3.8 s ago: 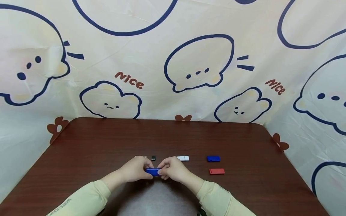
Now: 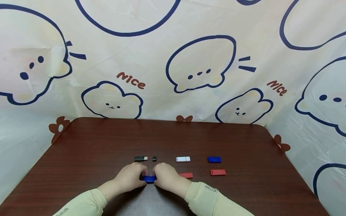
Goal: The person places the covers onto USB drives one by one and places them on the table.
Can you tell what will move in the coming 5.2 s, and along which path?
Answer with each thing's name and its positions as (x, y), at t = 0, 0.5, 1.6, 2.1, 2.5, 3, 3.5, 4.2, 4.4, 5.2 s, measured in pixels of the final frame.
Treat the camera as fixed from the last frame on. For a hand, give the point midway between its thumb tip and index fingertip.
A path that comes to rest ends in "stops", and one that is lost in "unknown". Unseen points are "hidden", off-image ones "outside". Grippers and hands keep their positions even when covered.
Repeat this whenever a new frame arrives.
black USB drive: (141, 158) (141, 158) (141, 159) (142, 159) (142, 159) (146, 157) (148, 155) stops
left hand: (142, 182) (142, 182) (136, 159) (136, 162) (136, 162) (140, 159) (144, 156) stops
right hand: (153, 181) (152, 182) (150, 157) (151, 162) (152, 160) (155, 157) stops

